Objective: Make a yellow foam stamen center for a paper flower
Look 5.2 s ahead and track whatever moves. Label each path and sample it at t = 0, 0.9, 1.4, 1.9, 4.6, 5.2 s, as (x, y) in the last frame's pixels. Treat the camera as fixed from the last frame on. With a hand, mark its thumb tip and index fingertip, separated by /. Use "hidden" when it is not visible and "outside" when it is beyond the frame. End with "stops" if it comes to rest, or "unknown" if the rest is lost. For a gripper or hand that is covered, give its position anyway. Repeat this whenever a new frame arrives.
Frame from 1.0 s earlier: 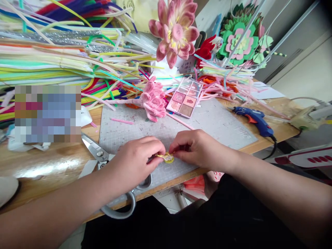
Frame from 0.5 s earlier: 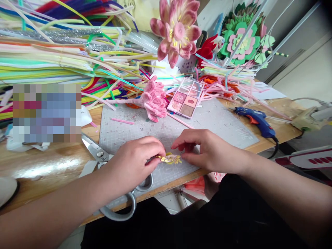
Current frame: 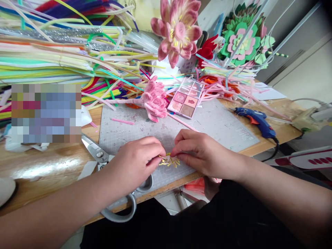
right hand: (180, 156)/(169, 159) (201, 131)/(194, 130) (270, 81)/(269, 78) (254, 102)/(255, 105) unknown

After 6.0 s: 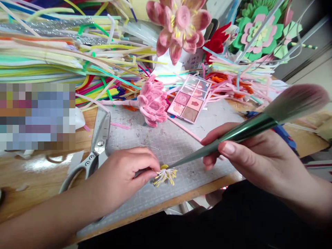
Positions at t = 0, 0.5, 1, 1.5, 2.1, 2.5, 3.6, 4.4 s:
yellow and white stamen cluster: (165, 175) (166, 176) (165, 175) (164, 174) (161, 172) (159, 167) (150, 168) (156, 174)
green makeup brush: (246, 130) (240, 129) (228, 129) (220, 130) (233, 126) hidden hidden (268, 120)
left hand: (157, 169)/(161, 176) (157, 170)/(160, 178) (155, 170)/(161, 176) (148, 165)/(159, 175) (147, 152)/(152, 151) (152, 177)/(158, 158) (152, 175)/(156, 155) (154, 179)/(160, 162)
right hand: (220, 146)/(203, 146) (210, 146)/(197, 146) (204, 144)/(194, 146) (207, 138)/(197, 140) (219, 132)/(207, 137) (277, 126)/(250, 128) unknown

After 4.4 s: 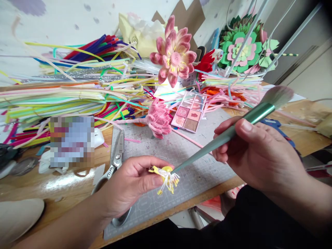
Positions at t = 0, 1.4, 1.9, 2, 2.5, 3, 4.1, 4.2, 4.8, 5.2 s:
yellow and white stamen cluster: (167, 176) (176, 173) (178, 173) (178, 173) (179, 173) (180, 172) (181, 171) (181, 171) (178, 172) (178, 172)
green makeup brush: (236, 129) (206, 137) (206, 137) (206, 137) (204, 138) (204, 138) (204, 137) (205, 137) (206, 134) (210, 129)
left hand: (166, 179)/(170, 167) (158, 163)/(166, 159) (164, 169)/(172, 173) (164, 170)/(171, 174) (166, 174)/(175, 175) (170, 176)/(177, 178) (169, 180)/(179, 177) (168, 181)/(180, 177) (163, 181)/(175, 180) (165, 181)/(175, 181)
right hand: (235, 121)/(222, 133) (199, 133)/(201, 141) (200, 135)/(202, 141) (201, 134)/(202, 141) (199, 134)/(201, 141) (199, 132)/(201, 141) (200, 129)/(203, 139) (202, 129)/(205, 140) (201, 130)/(201, 138) (202, 128)/(203, 135)

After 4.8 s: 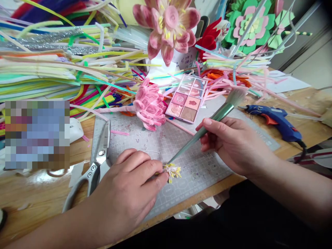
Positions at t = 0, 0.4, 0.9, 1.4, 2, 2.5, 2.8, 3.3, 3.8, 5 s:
yellow and white stamen cluster: (172, 172) (172, 171) (171, 171) (172, 171) (173, 166) (176, 163) (176, 161) (174, 161) (174, 161) (165, 157)
green makeup brush: (209, 125) (214, 119) (219, 119) (221, 121) (216, 126) (242, 108) (288, 104) (245, 133) (237, 135) (237, 135)
left hand: (153, 183)/(169, 180) (156, 183)/(168, 181) (157, 183)/(169, 180) (155, 185)/(170, 181) (150, 168)/(147, 176) (168, 164)/(170, 165) (175, 157)/(177, 156) (150, 146)/(144, 155) (162, 156)/(168, 144) (157, 155)/(155, 167)
right hand: (202, 120)/(202, 130) (204, 118)/(204, 126) (208, 116)/(209, 123) (214, 113)/(215, 121) (213, 115)/(216, 124) (227, 108)/(224, 113) (259, 107)/(259, 105) (249, 133)/(228, 128) (186, 164)/(178, 149) (184, 164)/(190, 142)

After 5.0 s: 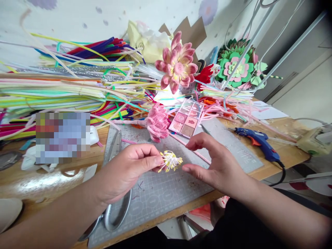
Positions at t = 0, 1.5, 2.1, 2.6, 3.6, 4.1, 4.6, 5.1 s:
yellow and white stamen cluster: (170, 161) (167, 165) (166, 158) (166, 157) (164, 155) (161, 159) (165, 159) (168, 157)
left hand: (165, 158)/(163, 167) (163, 160)/(162, 169) (161, 154)/(161, 161) (160, 154)/(159, 161) (162, 155)/(162, 159) (167, 161)/(160, 162) (166, 159)/(162, 160) (158, 150)/(164, 156)
right hand: (184, 168)/(189, 151) (176, 168)/(174, 154) (189, 168)/(182, 161) (179, 170)/(179, 165) (175, 158)/(173, 158) (173, 161)/(172, 165) (177, 154)/(175, 150) (172, 160)/(179, 150)

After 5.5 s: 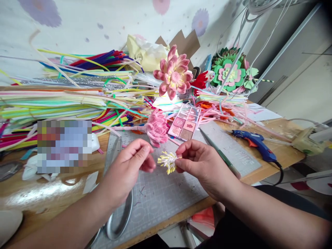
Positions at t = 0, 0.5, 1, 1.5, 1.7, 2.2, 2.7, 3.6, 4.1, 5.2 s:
yellow and white stamen cluster: (168, 161) (172, 165) (172, 167) (175, 169) (174, 169) (168, 172) (167, 173) (164, 174) (164, 179) (157, 176)
left hand: (153, 147)/(154, 156) (157, 169)/(166, 170) (167, 177)/(178, 180) (159, 177)/(171, 181) (159, 169)/(163, 168) (163, 160)/(159, 157) (166, 160)/(161, 155) (163, 157)/(161, 158) (165, 161)/(160, 157) (157, 157)/(156, 154)
right hand: (173, 163)/(179, 155) (178, 165)/(181, 160) (174, 168)/(180, 162) (176, 169)/(184, 162) (176, 169)/(183, 162) (173, 176)/(178, 166) (170, 178)/(177, 166) (168, 184)/(174, 168) (168, 184)/(174, 168) (168, 180)/(170, 181)

